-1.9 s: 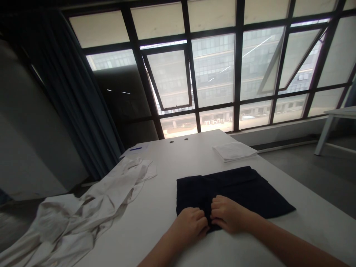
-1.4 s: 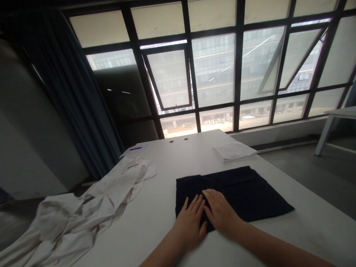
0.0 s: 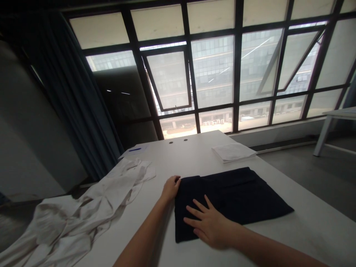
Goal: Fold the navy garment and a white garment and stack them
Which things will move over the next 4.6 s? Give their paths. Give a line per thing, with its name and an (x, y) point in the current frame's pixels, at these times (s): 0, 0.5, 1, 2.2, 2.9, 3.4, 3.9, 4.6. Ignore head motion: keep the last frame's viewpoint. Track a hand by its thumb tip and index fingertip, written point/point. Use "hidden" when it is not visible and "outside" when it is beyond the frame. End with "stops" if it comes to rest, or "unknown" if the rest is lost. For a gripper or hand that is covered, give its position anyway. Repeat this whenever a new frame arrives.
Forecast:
left hand: (180, 180)/(182, 177) (181, 177)/(182, 179) (194, 195)/(192, 183) (217, 243)/(208, 204) (216, 234)/(208, 205) (216, 226)/(211, 205) (219, 233)/(213, 206) (219, 235)/(213, 206)

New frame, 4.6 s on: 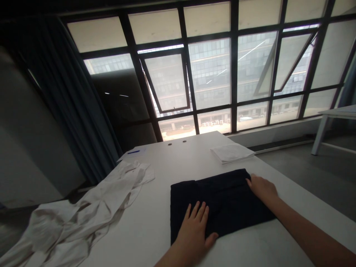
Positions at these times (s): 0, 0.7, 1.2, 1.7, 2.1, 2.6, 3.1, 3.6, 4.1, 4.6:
navy garment: (224, 202) (222, 202) (201, 208) (191, 212) (190, 212) (193, 209) (189, 209) (190, 192) stops
left hand: (218, 236)/(211, 207) (188, 214)/(183, 192) (187, 217)/(183, 195) (170, 190)/(172, 197) (173, 190)/(170, 199) (175, 196)/(168, 198) (185, 261)/(188, 245) (179, 217)/(182, 214) (173, 214)/(176, 214) (172, 216)/(175, 220)
right hand: (248, 179)/(252, 182) (246, 176)/(247, 176) (201, 169)/(202, 166) (182, 199)/(181, 194) (171, 213)/(172, 207) (181, 255)/(179, 239) (208, 249)/(204, 233) (219, 206)/(215, 202) (222, 205)/(216, 207) (224, 208)/(222, 213)

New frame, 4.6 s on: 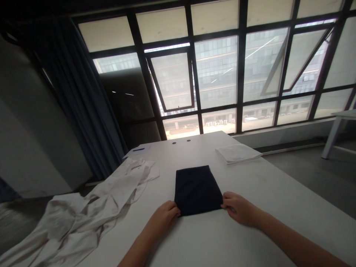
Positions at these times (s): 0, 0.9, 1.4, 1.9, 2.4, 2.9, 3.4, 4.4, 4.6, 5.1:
navy garment: (197, 190) (197, 190) (197, 190) (197, 190) (197, 191) (197, 190) (202, 216) (204, 220) stops
left hand: (178, 214)/(181, 218) (181, 210)/(183, 210) (182, 212)/(181, 217) (181, 217)/(186, 213) (180, 212)/(186, 206) (178, 210)/(182, 199) (175, 253)/(181, 235) (182, 183)/(181, 189) stops
right hand: (230, 208)/(228, 213) (222, 207)/(218, 209) (222, 207)/(221, 210) (224, 211)/(217, 205) (224, 220)/(214, 197) (223, 220)/(214, 203) (228, 239)/(235, 242) (213, 179)/(218, 186) (215, 180)/(218, 186) (215, 182)/(218, 183)

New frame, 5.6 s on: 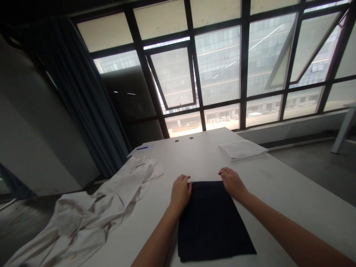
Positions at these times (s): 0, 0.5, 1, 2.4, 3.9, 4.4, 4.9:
left hand: (191, 183)/(191, 178) (207, 200)/(200, 184) (197, 210)/(187, 189) (200, 265)/(195, 203) (199, 220)/(196, 199) (187, 179)/(188, 181) (185, 180)/(184, 182)
right hand: (222, 176)/(218, 175) (208, 197)/(208, 183) (222, 196)/(217, 184) (217, 207)/(214, 190) (218, 210)/(214, 190) unknown

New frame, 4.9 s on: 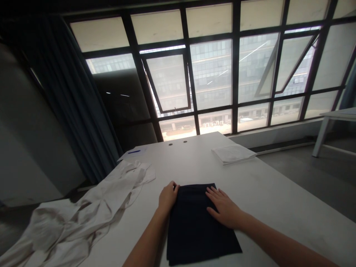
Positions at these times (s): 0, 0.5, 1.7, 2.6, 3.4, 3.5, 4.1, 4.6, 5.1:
navy garment: (200, 220) (200, 220) (200, 220) (200, 220) (198, 220) (197, 219) (203, 197) (202, 195) (200, 194)
left hand: (177, 185)/(177, 187) (200, 200)/(195, 187) (188, 216)/(177, 192) (203, 266)/(197, 215) outside/(193, 224) outside/(193, 225) (191, 244)/(198, 230) (184, 224)/(187, 208) (179, 221)/(186, 212)
right hand: (208, 209)/(205, 193) (208, 206)/(207, 189) (208, 196)/(208, 183) (206, 217)/(202, 197) (207, 262)/(205, 253) (209, 257)/(207, 251) (222, 202)/(215, 199) (216, 213)/(207, 211) (220, 206)/(212, 205)

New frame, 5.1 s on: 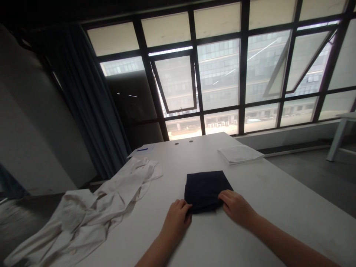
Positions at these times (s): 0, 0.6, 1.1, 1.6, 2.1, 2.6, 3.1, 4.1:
navy garment: (207, 191) (209, 191) (210, 190) (212, 189) (250, 175) (238, 139) (238, 151) (238, 151)
left hand: (187, 215)/(193, 207) (194, 216)/(199, 212) (194, 217)/(201, 208) (197, 222)/(202, 206) (194, 222)/(200, 207) (193, 221)/(199, 209) (193, 220)/(200, 210) (193, 221)/(200, 214)
right hand: (227, 203)/(219, 202) (228, 207)/(214, 196) (224, 206)/(212, 198) (226, 197)/(216, 193) (244, 151)/(241, 152) (244, 141)/(242, 137) (241, 160)/(240, 154) (233, 169)/(233, 161)

